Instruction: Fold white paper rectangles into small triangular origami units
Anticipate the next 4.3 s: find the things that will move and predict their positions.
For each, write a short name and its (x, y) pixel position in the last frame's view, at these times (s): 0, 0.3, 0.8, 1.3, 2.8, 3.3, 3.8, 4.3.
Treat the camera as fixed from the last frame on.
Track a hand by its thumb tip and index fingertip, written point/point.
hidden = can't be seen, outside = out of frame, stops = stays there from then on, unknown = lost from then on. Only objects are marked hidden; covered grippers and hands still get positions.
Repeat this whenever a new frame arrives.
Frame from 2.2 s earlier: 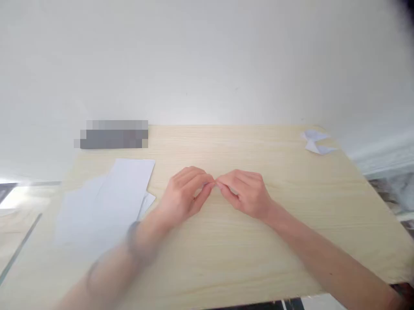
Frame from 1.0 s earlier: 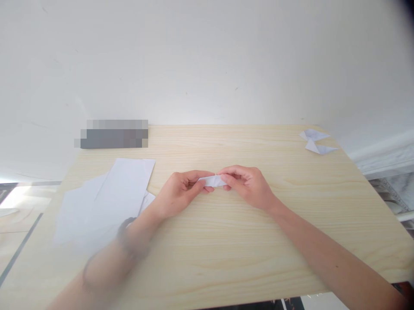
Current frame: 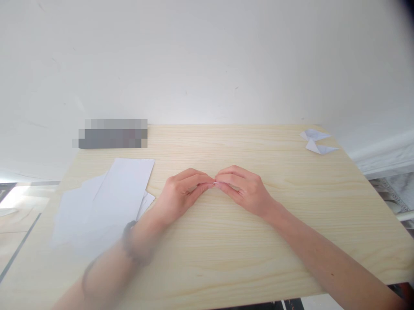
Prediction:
left hand: (208, 186)/(215, 184) (208, 185)/(211, 185) (211, 187)/(213, 187) (204, 182)/(211, 182) (203, 180)/(207, 179) (203, 183)/(209, 181) (205, 186)/(209, 186) (208, 185)/(212, 180)

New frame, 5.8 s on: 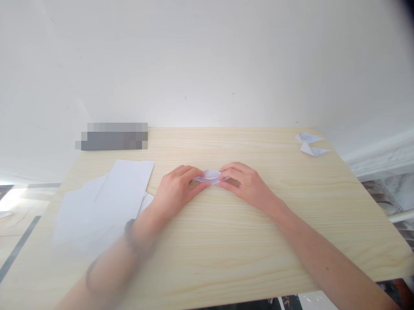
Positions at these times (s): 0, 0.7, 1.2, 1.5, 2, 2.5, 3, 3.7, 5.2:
folded white paper origami boat: (212, 177) (212, 180) (213, 182) (213, 184) (213, 178) (213, 174) (213, 176) (276, 161) (323, 165)
left hand: (207, 185)/(203, 178) (198, 181)/(207, 181) (212, 188)/(213, 182) (209, 187)/(211, 180) (207, 187)/(210, 178) (200, 176)/(199, 172) (200, 175)/(202, 177) (211, 189)/(211, 165) (139, 189)/(133, 196)
right hand: (220, 184)/(220, 182) (218, 185)/(217, 180) (219, 185)/(213, 181) (217, 187)/(213, 182) (218, 184)/(215, 173) (233, 172)/(227, 171) (228, 172)/(224, 173) (295, 162)/(290, 159) (211, 179)/(205, 176)

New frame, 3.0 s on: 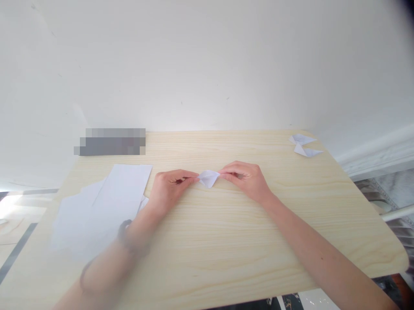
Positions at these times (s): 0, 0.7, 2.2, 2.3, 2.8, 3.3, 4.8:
folded white paper origami boat: (209, 178) (270, 163) (314, 165) stops
white rectangular paper sheet: (123, 193) (123, 193) (117, 193) (115, 192) (131, 184) (206, 170) (210, 182)
left hand: (196, 178)/(198, 180) (207, 192)/(207, 167) (136, 193)/(130, 200) (131, 197)/(130, 206) (136, 187)/(139, 191) (189, 172)/(200, 171) (201, 177)/(199, 169)
right hand: (223, 175)/(219, 176) (288, 164)/(284, 160) (207, 182)/(201, 179) (209, 183)/(202, 180) (207, 181)/(203, 182) (226, 163)/(224, 151) (221, 170)/(215, 168)

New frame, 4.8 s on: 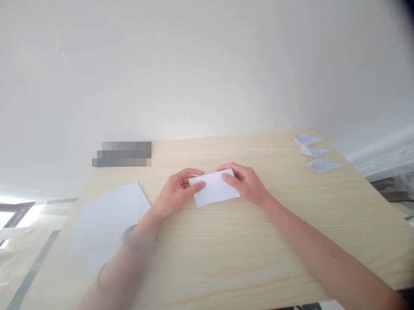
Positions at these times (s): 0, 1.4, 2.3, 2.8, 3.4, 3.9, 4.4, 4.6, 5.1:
white rectangular paper sheet: (215, 187) (212, 186) (214, 193) (218, 204) (210, 196) (209, 191) (214, 200) (221, 199) (224, 199)
left hand: (205, 182)/(204, 175) (205, 179)/(204, 176) (207, 182)/(206, 183) (213, 189)/(215, 191) (206, 181)/(204, 184) (201, 178)/(200, 181) (210, 188)/(210, 190) (208, 189)/(209, 192) (204, 183)/(208, 183)
right hand: (225, 175)/(219, 173) (222, 180)/(218, 174) (221, 183)/(219, 179) (218, 188)/(219, 191) (231, 186)/(233, 188) (233, 176)/(229, 178) (220, 190)/(219, 192) (224, 187)/(224, 191) (227, 186)/(227, 191)

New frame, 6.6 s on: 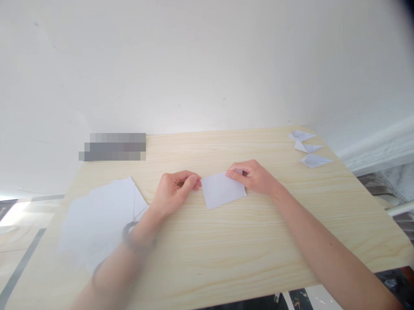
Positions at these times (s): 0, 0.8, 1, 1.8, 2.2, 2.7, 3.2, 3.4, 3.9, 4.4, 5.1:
white rectangular paper sheet: (224, 189) (234, 179) (222, 193) (211, 188) (208, 187) (207, 186) (208, 186) (209, 187) stops
left hand: (196, 177)/(202, 183) (201, 188)/(203, 194) (203, 180)/(207, 185) (201, 179)/(198, 188) (202, 183)/(204, 174) (201, 183)/(206, 170) (200, 182)/(207, 172) (202, 183)/(207, 173) (211, 180)/(206, 175) stops
right hand: (228, 174)/(230, 182) (236, 167)/(239, 175) (225, 178)/(226, 185) (220, 175)/(221, 176) (221, 177)/(212, 174) (222, 180)/(212, 178) (223, 179)/(212, 178) (222, 179)/(211, 180) (226, 173)/(213, 172) (225, 175)/(212, 175) (236, 172)/(231, 182)

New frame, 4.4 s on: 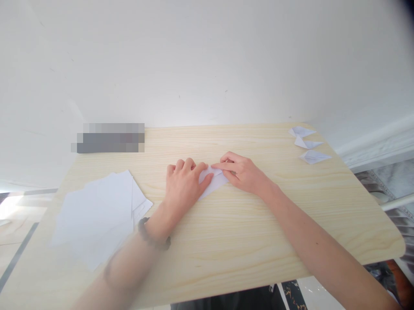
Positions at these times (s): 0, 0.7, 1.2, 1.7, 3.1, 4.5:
white rectangular paper sheet: (210, 179) (211, 180) (209, 188) (213, 193) (213, 184) (208, 160)
left hand: (211, 174)/(206, 169) (208, 174)/(205, 168) (205, 171)/(203, 174) (204, 178)/(205, 182) (200, 174)/(208, 173) (208, 183)/(209, 170)
right hand: (225, 169)/(212, 170) (236, 167)/(231, 177) (217, 172)/(215, 175) (219, 177)/(219, 181) (223, 173)/(224, 175) (220, 167)/(217, 168)

